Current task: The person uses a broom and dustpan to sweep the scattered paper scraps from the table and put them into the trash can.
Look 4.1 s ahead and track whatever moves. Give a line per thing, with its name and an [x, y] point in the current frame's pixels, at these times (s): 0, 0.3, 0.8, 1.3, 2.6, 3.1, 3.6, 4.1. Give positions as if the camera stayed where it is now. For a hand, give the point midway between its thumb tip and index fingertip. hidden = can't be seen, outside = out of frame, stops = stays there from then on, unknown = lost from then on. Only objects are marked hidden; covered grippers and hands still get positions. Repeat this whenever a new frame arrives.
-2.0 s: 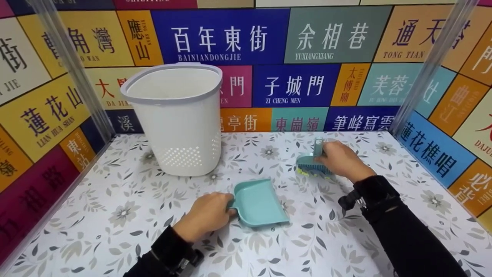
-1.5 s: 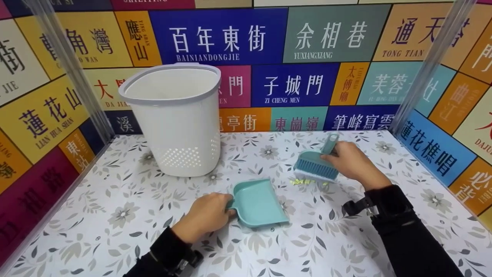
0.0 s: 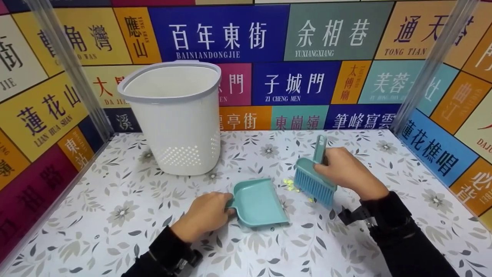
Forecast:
teal hand brush: [316, 175] [319, 167] [312, 172] [312, 177] [305, 172] [312, 168] [307, 166] [301, 174]
yellow paper scraps: [291, 185] [291, 186] [291, 186] [288, 188] [286, 192] [285, 198] stops
right hand: [323, 164] [325, 160] [319, 166] [317, 168] [313, 165] [317, 158] [314, 158] [308, 169]

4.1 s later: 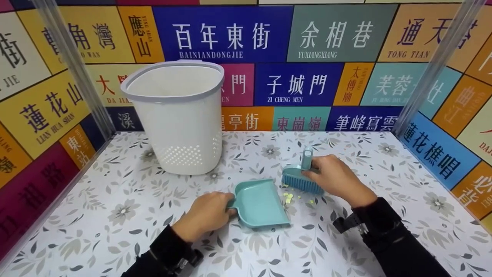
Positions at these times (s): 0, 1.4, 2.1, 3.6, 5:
teal hand brush: [303, 175] [314, 188] [312, 179] [293, 188] [282, 200]
yellow paper scraps: [288, 198] [288, 198] [288, 198] [267, 205] [266, 213]
right hand: [310, 171] [320, 181] [319, 167] [297, 176] [289, 190]

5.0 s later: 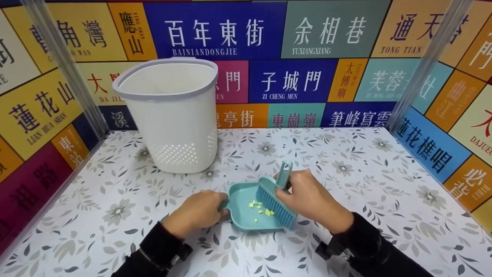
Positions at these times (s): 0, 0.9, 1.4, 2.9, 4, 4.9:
teal hand brush: [278, 196] [285, 191] [285, 186] [313, 169] [289, 190] [294, 182]
right hand: [284, 187] [292, 187] [291, 179] [320, 157] [297, 184] [304, 177]

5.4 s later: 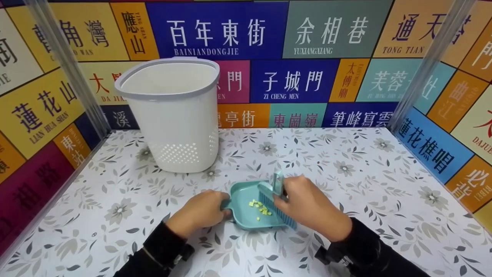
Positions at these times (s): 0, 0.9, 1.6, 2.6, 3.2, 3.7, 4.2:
teal dustpan: [255, 205] [255, 205] [257, 205] [235, 153] [195, 78] [166, 71] [160, 72]
teal hand brush: [275, 199] [286, 182] [300, 184] stops
yellow paper scraps: [260, 209] [251, 216] [251, 216] [230, 166] [185, 91] [158, 78] [152, 79]
left hand: [234, 209] [234, 210] [236, 209] [212, 161] [173, 88] [143, 78] [137, 81]
right hand: [283, 196] [292, 170] [310, 172] stops

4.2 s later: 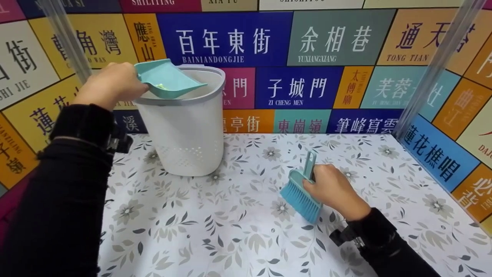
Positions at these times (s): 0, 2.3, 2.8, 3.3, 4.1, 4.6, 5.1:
teal dustpan: [168, 79] [167, 60] [171, 61] [170, 62] [165, 54] [181, 59] [226, 97]
left hand: [147, 88] [139, 58] [142, 59] [140, 60] [145, 69] [163, 74] [203, 110]

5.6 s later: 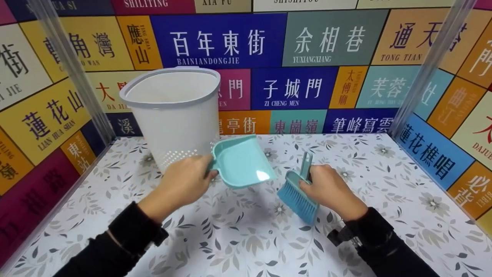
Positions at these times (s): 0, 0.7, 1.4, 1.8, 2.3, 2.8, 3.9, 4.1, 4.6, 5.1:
teal dustpan: [243, 162] [254, 206] [257, 210] stops
teal hand brush: [300, 190] [300, 191] [300, 190] [298, 190] [299, 189] [292, 187] [257, 208] [256, 208] [256, 211] [257, 212]
left hand: [221, 168] [233, 207] [236, 210] stops
right hand: [311, 180] [311, 181] [311, 180] [309, 181] [308, 180] [300, 181] [272, 206] [269, 210] [268, 215] [271, 216]

